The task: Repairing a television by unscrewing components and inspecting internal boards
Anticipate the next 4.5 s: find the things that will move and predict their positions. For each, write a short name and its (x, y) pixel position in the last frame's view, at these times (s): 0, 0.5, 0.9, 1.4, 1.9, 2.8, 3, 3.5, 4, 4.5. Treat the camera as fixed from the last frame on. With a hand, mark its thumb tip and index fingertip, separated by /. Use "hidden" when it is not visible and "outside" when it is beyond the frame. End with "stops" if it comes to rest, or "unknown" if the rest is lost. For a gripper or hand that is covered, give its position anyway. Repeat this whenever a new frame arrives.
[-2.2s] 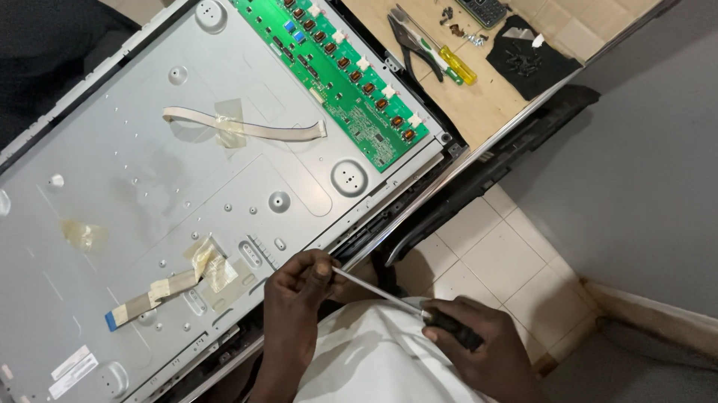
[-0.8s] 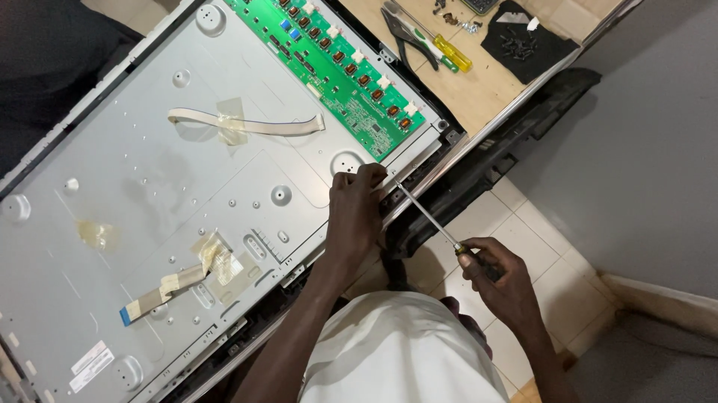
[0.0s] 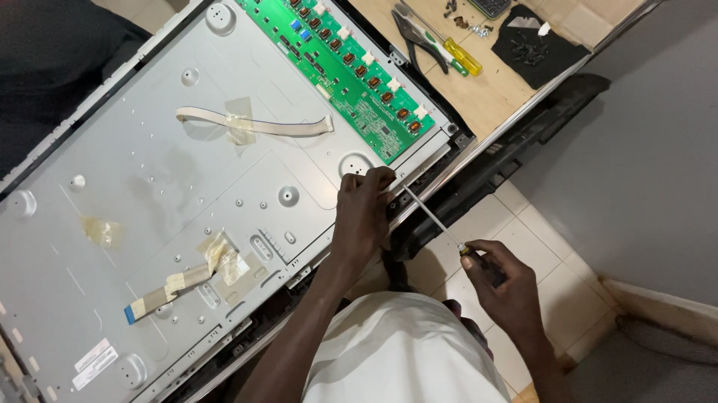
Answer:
long black-handled screwdriver: (455, 241) (456, 249) (471, 258) (444, 306) (504, 278) (507, 305) (475, 321) (388, 383) (446, 343) (483, 135)
left hand: (380, 200)/(393, 178) (378, 200)/(394, 179) (376, 203)/(391, 179) (379, 276)/(385, 268) (334, 327)/(332, 313) (329, 334)/(330, 322) (347, 336)/(351, 321) (361, 373)/(374, 364) (281, 344)/(304, 328) (275, 295)/(296, 285)
right hand: (465, 261)/(467, 249) (472, 251)/(450, 269) (489, 271)/(468, 278) (466, 309)/(457, 325) (523, 285)/(508, 302) (524, 310)/(505, 321) (492, 338)/(477, 336) outside/(393, 397) (460, 388)/(444, 361) (492, 177)/(496, 157)

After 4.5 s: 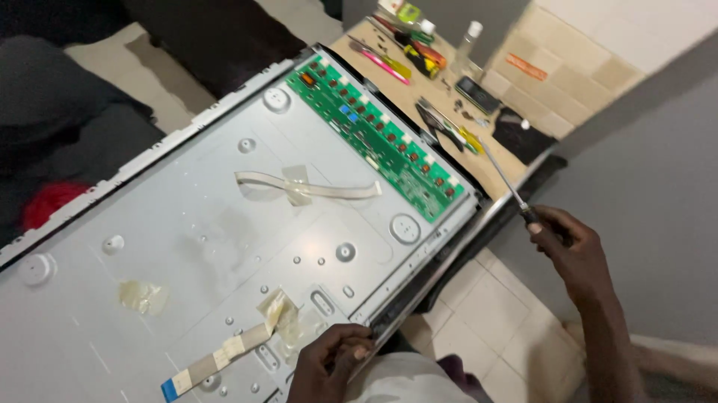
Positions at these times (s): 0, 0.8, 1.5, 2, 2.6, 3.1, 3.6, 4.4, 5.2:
long black-handled screwdriver: (518, 199) (476, 169) stops
long metal bracket rail: (328, 353) (328, 353) (328, 353) (330, 353) (330, 353) (338, 349) (335, 348) (345, 346) (357, 347)
left hand: (364, 343)/(370, 335) (355, 305)/(359, 299) outside outside outside outside outside (373, 196)/(369, 183) (373, 173)/(366, 166)
right hand: (533, 230)/(527, 215) (485, 182)/(486, 173) (443, 182)/(435, 174) (387, 311)/(380, 300) (392, 309)/(387, 296) (392, 307)/(383, 292) (382, 306)/(376, 298) (378, 309)/(373, 294) (382, 312)/(374, 301)

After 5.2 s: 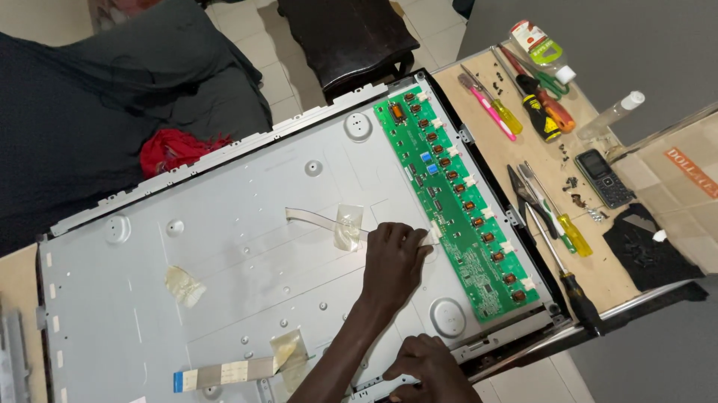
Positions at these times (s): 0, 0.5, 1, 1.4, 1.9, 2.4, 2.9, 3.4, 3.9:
white ribbon cable with blue edge: (358, 233) (358, 232) (357, 232) (358, 232) (356, 236) (355, 237) (359, 234) (373, 229) (373, 229)
left hand: (429, 246)/(424, 235) (430, 237)/(422, 232) (430, 236)/(423, 229) (433, 239)/(423, 227) (436, 241)/(423, 230) (438, 239)/(426, 229) (437, 240)/(425, 229) (376, 323)/(360, 297) outside/(185, 400)
right hand: (388, 395)/(385, 378) (386, 393)/(385, 378) (389, 391)/(385, 378) (395, 391)/(386, 378) (505, 233)/(512, 217) (515, 229)/(507, 216) (518, 233)/(507, 219) (526, 240)/(522, 222) (433, 247)/(425, 231)

